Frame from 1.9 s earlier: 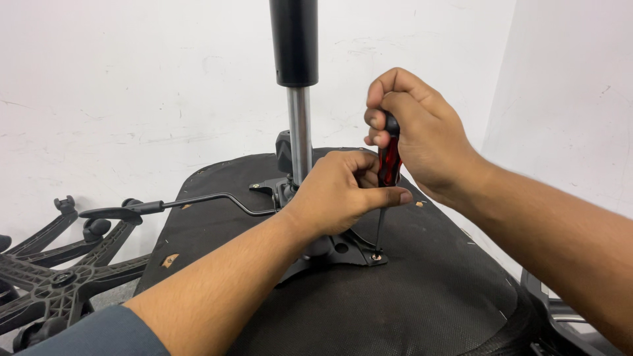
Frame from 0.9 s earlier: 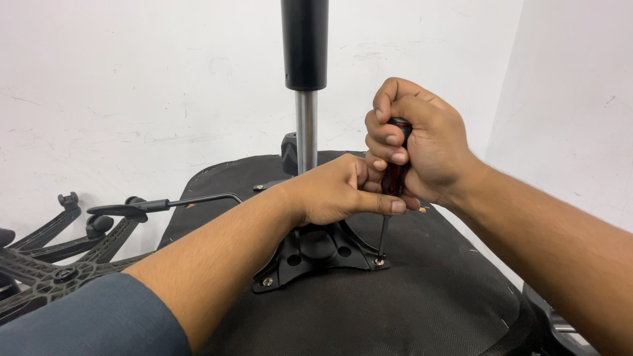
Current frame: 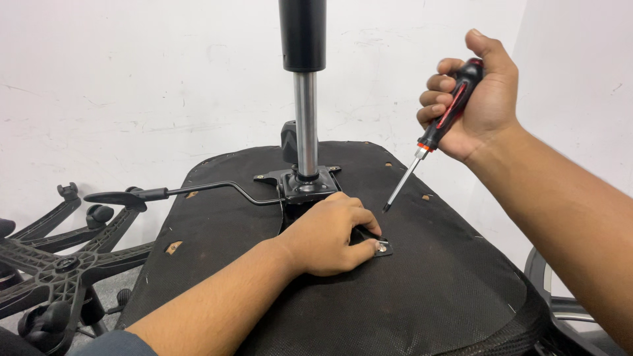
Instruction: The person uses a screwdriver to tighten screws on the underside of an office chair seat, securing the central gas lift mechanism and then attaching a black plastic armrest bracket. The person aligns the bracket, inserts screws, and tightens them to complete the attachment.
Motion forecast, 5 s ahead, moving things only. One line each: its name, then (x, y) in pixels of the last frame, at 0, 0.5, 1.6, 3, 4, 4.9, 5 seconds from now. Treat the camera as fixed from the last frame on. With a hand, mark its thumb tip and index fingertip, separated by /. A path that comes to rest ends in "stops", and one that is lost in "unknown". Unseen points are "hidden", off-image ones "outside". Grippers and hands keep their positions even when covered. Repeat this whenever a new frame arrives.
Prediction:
red and black screwdriver: (437, 129) (442, 135) (431, 151) (381, 170) (375, 158) (396, 186) (407, 190)
left hand: (375, 250)/(374, 238) (383, 259)/(368, 240) (327, 140)/(312, 152) (328, 148)/(317, 150) (328, 162)/(311, 141) (405, 203)/(386, 177) (416, 214)/(411, 215)
right hand: (474, 33)/(454, 68) (477, 59)/(471, 83) (457, 111)/(458, 117) (358, 178)/(347, 168) (386, 130)/(390, 145) (396, 148)/(389, 159) (404, 152)/(397, 165)

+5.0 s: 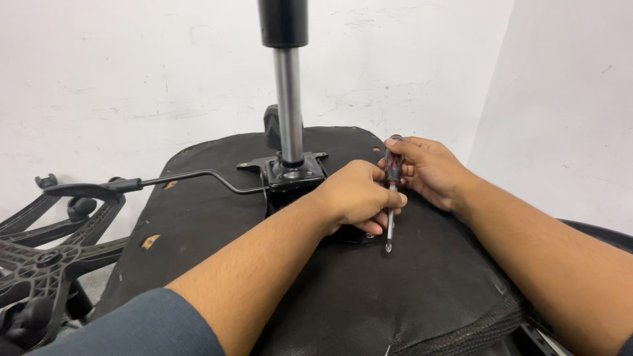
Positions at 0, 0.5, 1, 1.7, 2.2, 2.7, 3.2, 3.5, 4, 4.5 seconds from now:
red and black screwdriver: (394, 178) (455, 183) (467, 186) (453, 169) (403, 155) (363, 144) (360, 150) (357, 149) (361, 139) (363, 131)
black loop armrest with silver trim: (584, 277) (584, 277) (584, 277) (625, 303) (584, 229) (484, 196) (455, 201) (464, 199) (410, 156) (401, 159)
left hand: (403, 201)/(398, 203) (460, 199)/(455, 199) (473, 196)/(466, 200) (460, 184)/(450, 178) (410, 170)/(420, 179) (382, 150)/(382, 164) (376, 165)/(382, 175) (371, 163)/(364, 170) (371, 136)/(373, 160) (372, 131)/(366, 152)
right hand: (391, 139)/(384, 153) (489, 180)/(494, 187) (498, 311)/(525, 293) (543, 344)/(556, 355) (494, 206)/(499, 208) (414, 145)/(420, 156) (387, 158)/(401, 171) (395, 178)/(410, 163) (386, 161)/(389, 127) (376, 166)/(381, 134)

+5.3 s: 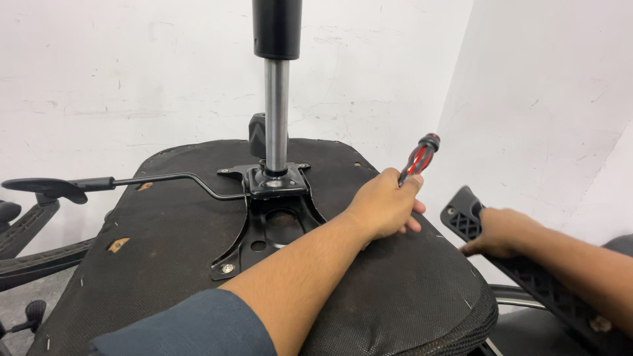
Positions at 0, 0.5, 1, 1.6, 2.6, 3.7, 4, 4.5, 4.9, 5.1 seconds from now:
red and black screwdriver: (412, 168) (447, 192) (475, 209) (503, 216) (510, 295) (423, 197) (433, 200) (435, 187) (432, 183) (430, 182)
black loop armrest with silver trim: (529, 272) (554, 308) (565, 328) (576, 342) outside (517, 315) (510, 303) (488, 294) (488, 289) (482, 286)
black loop armrest with silver trim: (524, 316) (524, 316) (524, 316) (524, 316) (524, 316) (524, 316) (524, 316) outside outside outside
left hand: (419, 177)/(411, 191) (449, 206)/(424, 209) (471, 223)/(448, 220) (473, 224)/(465, 207) (497, 313)/(479, 310) (437, 198)/(445, 206) (443, 180)/(462, 195) (463, 174)/(463, 192) (457, 172)/(458, 189) (455, 170)/(456, 188)
right hand: (461, 256)/(489, 229) (486, 333)/(491, 313) (492, 352)/(477, 334) (491, 352)/(513, 349) (578, 330)/(615, 314) (552, 298)/(555, 303) (529, 293)/(527, 309) (545, 302)/(566, 317) outside/(590, 350) outside

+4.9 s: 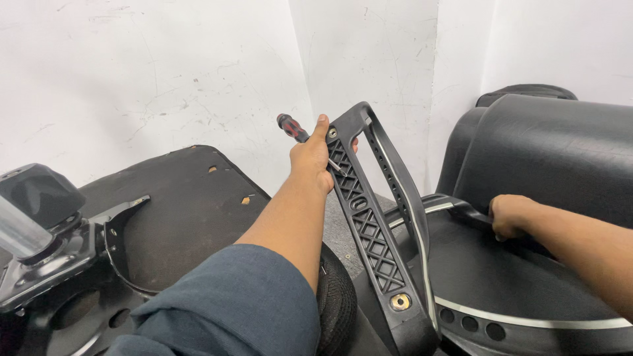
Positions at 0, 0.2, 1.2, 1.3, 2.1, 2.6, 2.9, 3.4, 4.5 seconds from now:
red and black screwdriver: (305, 138) (302, 139) (284, 138) (288, 139) (314, 134) (312, 121) (299, 119) (279, 124) (270, 126)
black loop armrest with silver trim: (384, 225) (378, 225) (378, 216) (381, 218) (391, 228) (382, 232) (384, 239) (359, 246) (366, 248)
black loop armrest with silver trim: (509, 272) (508, 273) (435, 182) (423, 175) (389, 212) (374, 228) (371, 238) (369, 246) (377, 237)
left hand: (322, 118)/(333, 134) (319, 117)/(331, 134) (299, 112)/(313, 128) (305, 114)/(311, 131) (328, 118)/(340, 134) (328, 114)/(317, 126) (313, 105)/(307, 107) (303, 118)/(314, 127) (291, 124)/(303, 132)
right hand: (495, 238)/(495, 219) (494, 237)/(500, 238) (410, 132)/(415, 126) (403, 124)/(406, 111) (368, 130)/(357, 130) (370, 145)/(358, 137) (362, 160)/(346, 145) (329, 184)/(323, 172) (424, 223)/(412, 253)

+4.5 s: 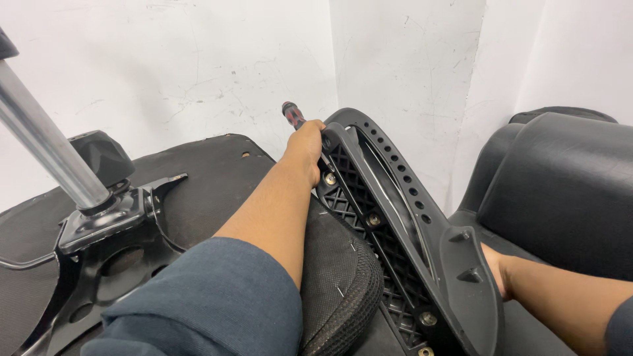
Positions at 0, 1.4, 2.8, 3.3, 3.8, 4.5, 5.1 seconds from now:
red and black screwdriver: (300, 124) (314, 131) (81, 134) (107, 157) (143, 149) (189, 139) (181, 123)
black loop armrest with silver trim: (381, 252) (430, 265) (430, 265) (430, 265) (430, 265) (430, 265) hidden
black loop armrest with silver trim: (408, 232) (416, 228) (203, 132) (234, 159) (252, 160) (242, 177) (229, 178)
left hand: (321, 123)/(330, 132) (345, 137)/(340, 120) (111, 123)/(101, 146) (108, 145)/(157, 142) (186, 112)/(209, 115) (188, 141)/(207, 139) outside
right hand: (443, 233)/(428, 262) (509, 234)/(529, 270) (276, 133)/(267, 135) (292, 141)/(286, 144) (295, 154)/(341, 151) (158, 128)/(189, 162) (179, 115)/(172, 138)

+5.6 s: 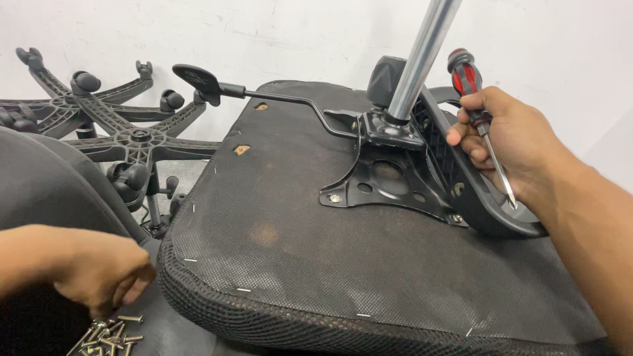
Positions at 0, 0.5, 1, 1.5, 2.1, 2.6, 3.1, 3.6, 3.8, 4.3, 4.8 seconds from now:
red and black screwdriver: (478, 115) (477, 115) (478, 117) (477, 117) (478, 116) (483, 125) (485, 142) (483, 140) (491, 121) (595, 127) (615, 138)
black loop armrest with silver trim: (473, 170) (472, 171) (471, 171) (472, 171) (473, 170) (475, 171) (485, 170) (497, 160) (503, 159) (569, 175) (590, 193)
small metal screws: hidden hidden (119, 326) (129, 328) (126, 240) hidden hidden hidden hidden hidden hidden
left hand: (94, 313)/(118, 302) (137, 300)/(142, 294) (107, 330)/(126, 312) (116, 339)/(123, 334) (134, 258)/(136, 257) (265, 179)/(253, 174) (366, 171)/(357, 166) (470, 177)/(441, 178) (479, 179)/(450, 176) (540, 159)/(488, 115) (610, 183)/(561, 187)
right hand: (472, 97)/(465, 116) (472, 100)/(464, 118) (471, 100)/(465, 119) (469, 101)/(465, 120) (472, 100)/(464, 119) (462, 105)/(475, 125) (467, 120)/(473, 147) (453, 147)/(445, 160) (471, 149)/(464, 154) (570, 156)/(545, 146) (596, 161)/(570, 167)

